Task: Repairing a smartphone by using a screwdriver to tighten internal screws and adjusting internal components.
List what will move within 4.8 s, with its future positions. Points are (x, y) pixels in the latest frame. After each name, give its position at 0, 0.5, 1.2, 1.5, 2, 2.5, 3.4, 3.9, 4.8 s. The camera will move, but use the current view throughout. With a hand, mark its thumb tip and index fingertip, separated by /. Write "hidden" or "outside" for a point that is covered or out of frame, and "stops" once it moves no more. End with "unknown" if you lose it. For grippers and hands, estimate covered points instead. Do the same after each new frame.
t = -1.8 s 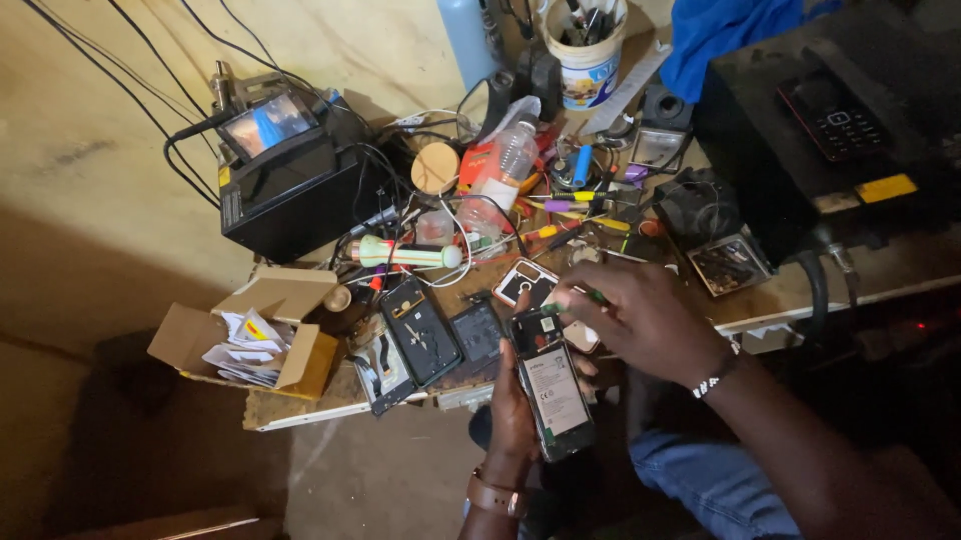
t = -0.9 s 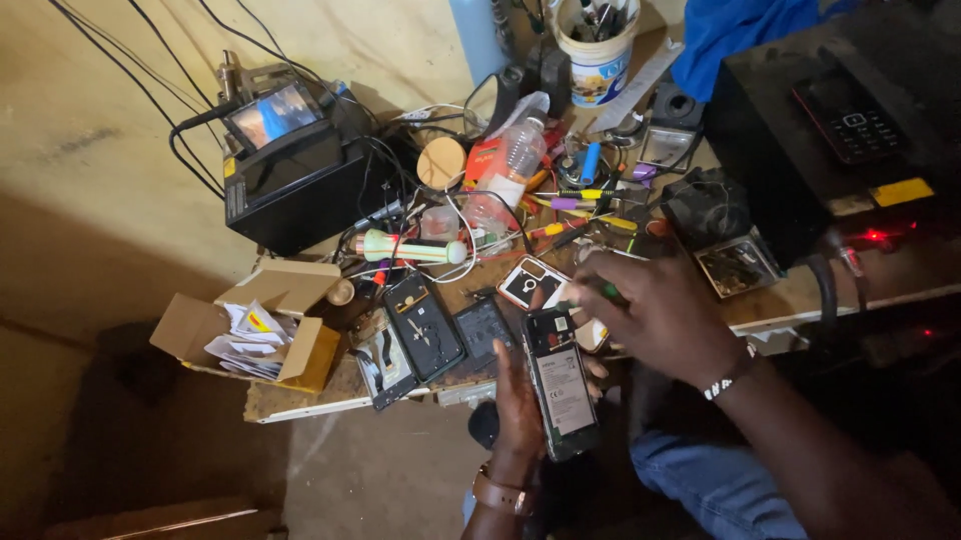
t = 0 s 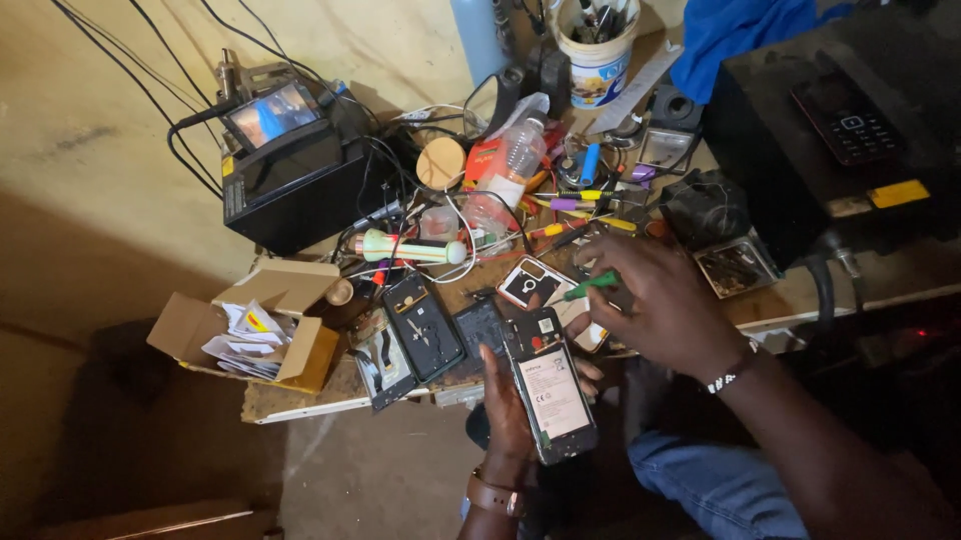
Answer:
left hand: (479, 346)/(550, 304) (484, 346)/(548, 305) (486, 344)/(539, 294) (484, 345)/(539, 296) (488, 340)/(579, 318) (489, 337)/(573, 310) (505, 339)/(544, 294) stops
right hand: (594, 296)/(579, 263) (573, 310)/(563, 280) (572, 310)/(564, 280) (572, 308)/(567, 279) (606, 300)/(587, 283) (602, 301)/(582, 277) (569, 318)/(561, 287) (582, 298)/(564, 281) (576, 297)/(564, 280)

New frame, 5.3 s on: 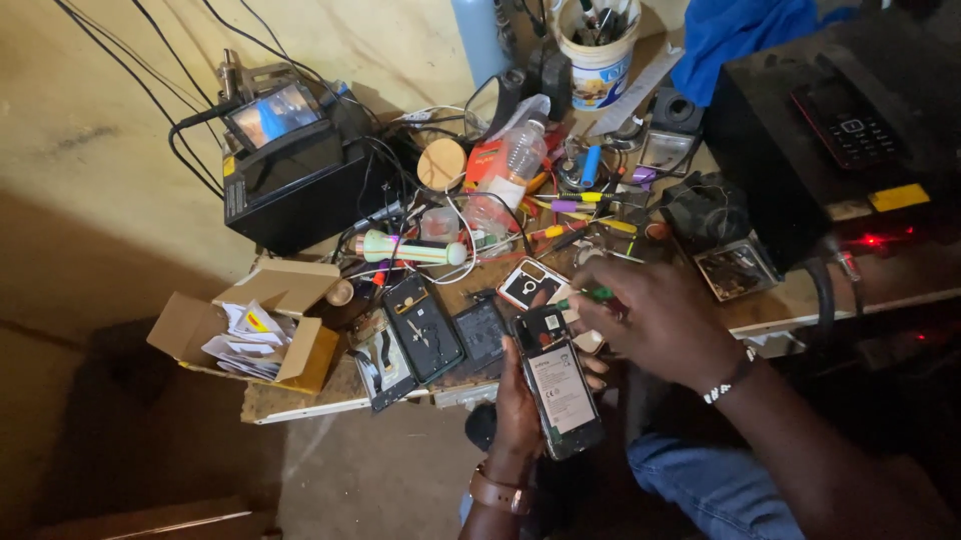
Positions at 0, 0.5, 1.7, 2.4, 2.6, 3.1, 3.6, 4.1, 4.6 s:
left hand: (505, 337)/(543, 291) (494, 341)/(582, 323) (492, 331)/(560, 293) (495, 336)/(576, 313) (499, 337)/(580, 325) (504, 341)/(584, 321) (503, 341)/(585, 321) (501, 340)/(580, 316) (501, 339)/(582, 324)
right hand: (581, 313)/(573, 292) (592, 294)/(578, 270) (594, 296)/(584, 283) (594, 299)/(572, 287) (589, 317)/(574, 294) (594, 293)/(577, 284) (589, 310)/(577, 290) (593, 303)/(579, 283) (584, 295)/(587, 288)

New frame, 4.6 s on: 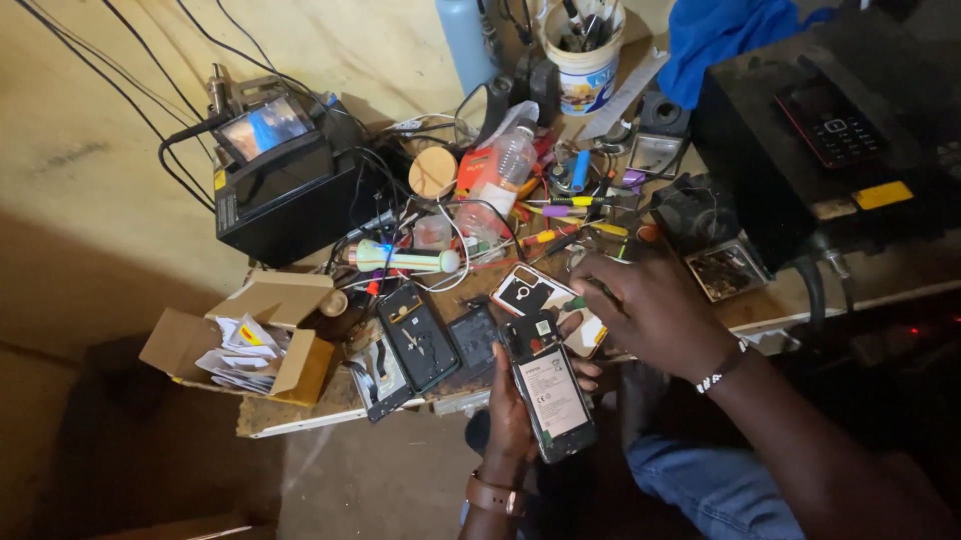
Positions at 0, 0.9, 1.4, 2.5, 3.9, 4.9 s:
green-handled screwdriver: (587, 297) (593, 304) (592, 321) (573, 328) (568, 316) (568, 323)
left hand: (495, 344)/(575, 327) (485, 351)/(551, 314) (485, 352)/(555, 323) (485, 349)/(566, 342) (486, 343)/(562, 330) (484, 344)/(560, 329)
right hand: (575, 299)/(578, 292) (590, 307)/(576, 280) (588, 324)/(572, 301) (579, 337)/(559, 317) (577, 328)/(556, 316) (566, 327)/(562, 315)

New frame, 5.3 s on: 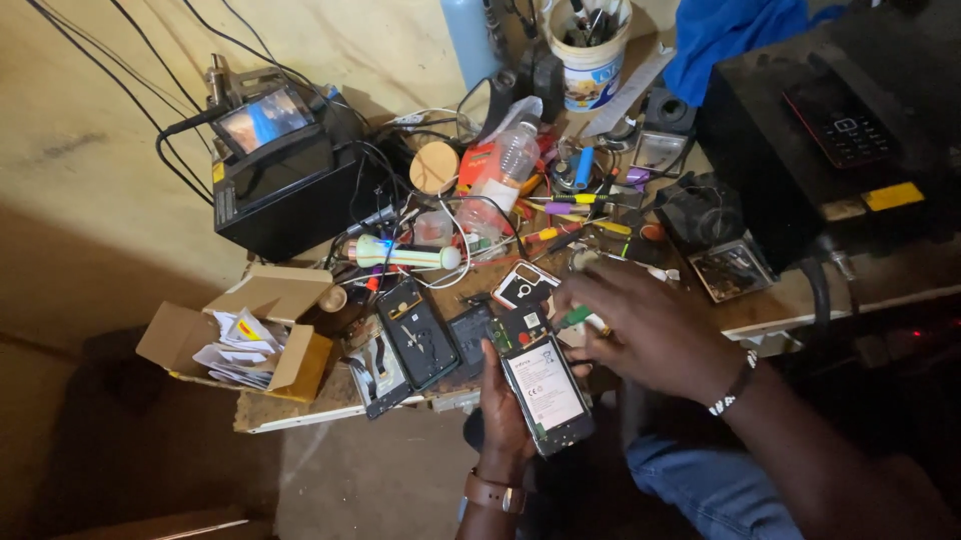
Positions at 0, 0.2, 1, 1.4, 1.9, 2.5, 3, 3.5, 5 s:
green-handled screwdriver: (572, 318) (574, 316) (595, 277) (560, 341) (554, 355) (558, 327) (551, 347) (554, 321) (600, 295)
left hand: (484, 343)/(563, 327) (487, 343)/(564, 326) (475, 344)/(546, 306) (487, 347)/(570, 339) (492, 342)/(553, 326) (498, 339)/(567, 330) (494, 337)/(553, 320) (499, 335)/(553, 316) (480, 349)/(561, 325)
right hand: (582, 324)/(565, 312) (570, 331)/(570, 312) (602, 298)/(585, 271) (552, 347)/(552, 343) (555, 346)/(539, 339) (559, 338)/(552, 331) (559, 340)/(541, 333) (550, 334)/(548, 325) (590, 311)/(595, 316)

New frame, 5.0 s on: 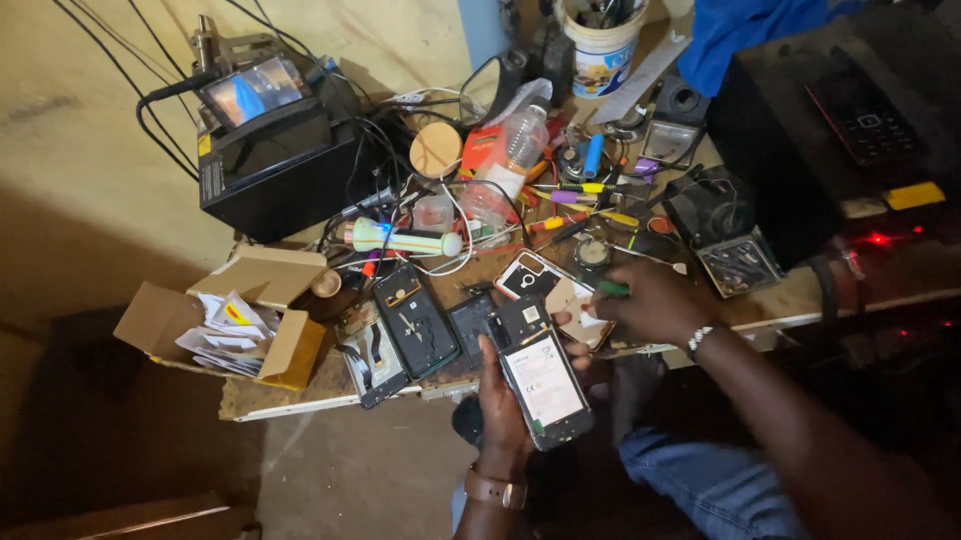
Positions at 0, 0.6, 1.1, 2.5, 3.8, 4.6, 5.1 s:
opened smartphone with exposed battery: (542, 375) (556, 384) (567, 383) (560, 374) (529, 385) (545, 378) (551, 378)
green-handled screwdriver: (607, 287) (537, 326) (539, 337) (564, 296) (591, 277) (560, 299) (574, 299)
black motherboard cover plate: (520, 322) (541, 330) (548, 329) (542, 307) (564, 300) stops
left hand: (484, 339)/(567, 316) (499, 339)/(579, 345) (514, 344)/(552, 329) (510, 329)/(586, 332) (476, 344)/(514, 297) (498, 335)/(530, 292) (501, 328)/(576, 334)
right hand: (595, 303)/(600, 308) (536, 360)/(515, 303) (542, 344)/(519, 306) (557, 310)/(542, 283) (570, 286)/(580, 280) (558, 315)/(561, 300) (572, 311)/(576, 312)

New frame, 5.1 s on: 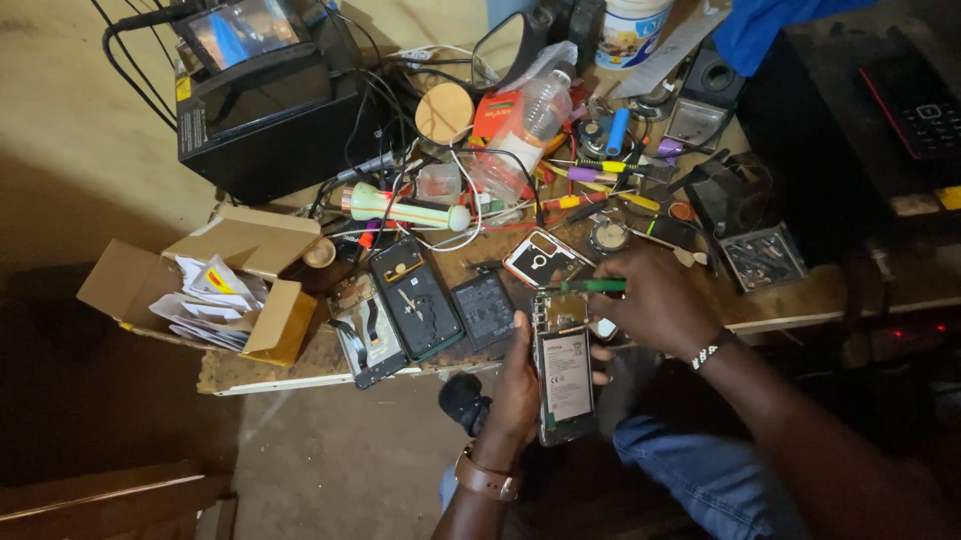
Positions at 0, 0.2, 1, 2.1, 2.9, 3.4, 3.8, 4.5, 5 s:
opened smartphone with exposed battery: (565, 368) (567, 369) (550, 365) (548, 355) (508, 419) (512, 433) (514, 434) (516, 432) (527, 437)
green-handled screwdriver: (593, 285) (588, 283) (586, 298) (616, 271) (633, 276) (604, 387) (582, 337) (552, 374) (561, 363)
left hand: (514, 312)/(592, 322) (523, 316)/(594, 329) (496, 321)/(537, 278) (499, 313)/(565, 296) (451, 375)/(503, 327) (459, 381)/(519, 333) (462, 383)/(523, 336) (462, 384)/(519, 334) (478, 386)/(538, 342)
right hand: (591, 297)/(594, 299) (584, 304)/(593, 302) (576, 317)/(587, 317) (606, 299)/(623, 290) (613, 281)/(611, 271) (599, 328)/(595, 354) (550, 339)/(535, 337) (546, 383)/(520, 357) (560, 380)/(549, 356)

